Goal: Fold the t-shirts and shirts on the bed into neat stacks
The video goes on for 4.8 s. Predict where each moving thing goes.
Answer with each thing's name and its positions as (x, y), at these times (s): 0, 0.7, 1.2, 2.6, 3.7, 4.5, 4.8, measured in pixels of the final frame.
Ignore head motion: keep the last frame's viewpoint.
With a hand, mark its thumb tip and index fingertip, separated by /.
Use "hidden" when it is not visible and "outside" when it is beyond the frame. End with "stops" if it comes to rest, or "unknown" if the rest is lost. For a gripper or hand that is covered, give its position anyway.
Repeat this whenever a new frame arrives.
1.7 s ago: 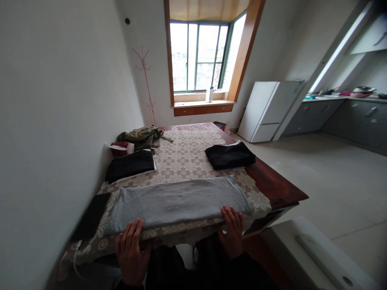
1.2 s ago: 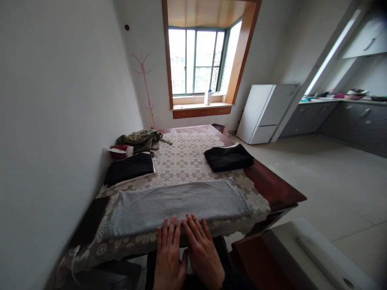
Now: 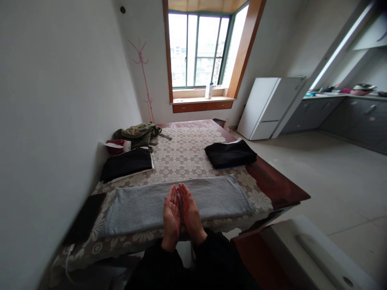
left hand: (166, 195)/(173, 187) (161, 196)/(169, 188) (160, 200)/(167, 189) (166, 202)/(168, 189) (162, 203)/(164, 188) (160, 201)/(161, 209) (158, 202)/(158, 217)
right hand: (189, 194)/(182, 186) (195, 190)/(186, 188) (198, 189)/(190, 186) (193, 194)/(188, 187) (192, 196)/(191, 189) (197, 193)/(198, 204) (196, 192)/(198, 206)

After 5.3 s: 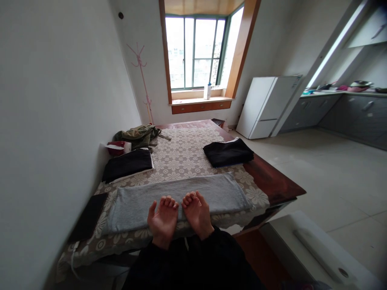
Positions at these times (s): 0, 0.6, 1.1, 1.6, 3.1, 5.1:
left hand: (156, 201)/(161, 206) (158, 200)/(159, 214) (158, 200)/(161, 209) (160, 199)/(161, 208) (167, 201)/(160, 217) (183, 188)/(185, 179)
right hand: (196, 191)/(196, 201) (196, 192)/(198, 205) (195, 192)/(199, 206) (195, 193)/(198, 205) (191, 192)/(196, 210) (181, 187)/(177, 181)

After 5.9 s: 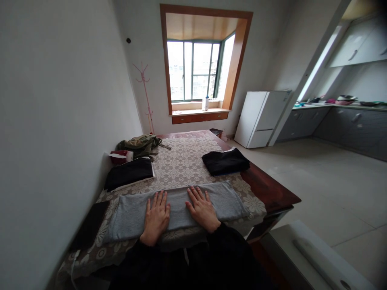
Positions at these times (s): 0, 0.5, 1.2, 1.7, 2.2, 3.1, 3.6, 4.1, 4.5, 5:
grey t-shirt: (178, 209) (178, 209) (176, 211) (167, 210) (169, 210) (190, 206) (199, 206) stops
left hand: (168, 206)/(168, 193) (131, 217)/(125, 207) (123, 214)/(118, 216) (101, 210)/(96, 206) (121, 201)/(118, 202) (185, 250)/(183, 260) (192, 253)/(188, 266) (195, 254)/(191, 268) (194, 255)/(189, 269) (192, 253)/(186, 268)
right hand: (187, 203)/(188, 190) (216, 198)/(215, 187) (215, 198)/(214, 188) (182, 220)/(177, 206) (179, 215)/(178, 202) (200, 196)/(202, 177) (221, 198)/(215, 186) (221, 198)/(216, 190) stops

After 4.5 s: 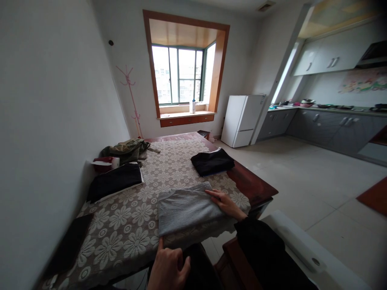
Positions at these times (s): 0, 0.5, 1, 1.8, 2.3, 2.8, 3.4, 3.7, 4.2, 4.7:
left hand: (186, 258)/(182, 274) (183, 256)/(179, 273) (180, 263)/(177, 280) (178, 207)/(177, 193) stops
right hand: (211, 198)/(206, 192) (211, 197)/(206, 191) (211, 197)/(206, 192) (212, 197)/(206, 192) (189, 199)/(186, 189) (188, 202)/(186, 189) (182, 209)/(179, 194) (179, 214)/(176, 199) (193, 204)/(191, 191) (184, 230)/(181, 228)

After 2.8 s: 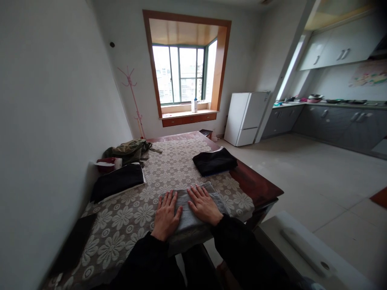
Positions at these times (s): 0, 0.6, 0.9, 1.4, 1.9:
right hand: (189, 203)/(187, 189) (183, 209)/(180, 195) (180, 215)/(177, 199) (195, 205)/(192, 192) (186, 232)/(182, 229)

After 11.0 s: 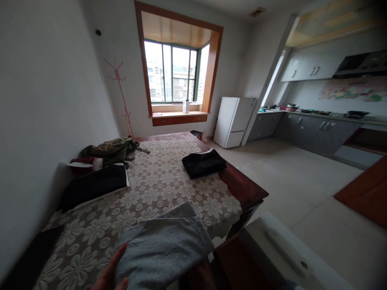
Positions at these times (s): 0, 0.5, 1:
right hand: (188, 262)/(179, 252) (207, 250)/(201, 216) unknown

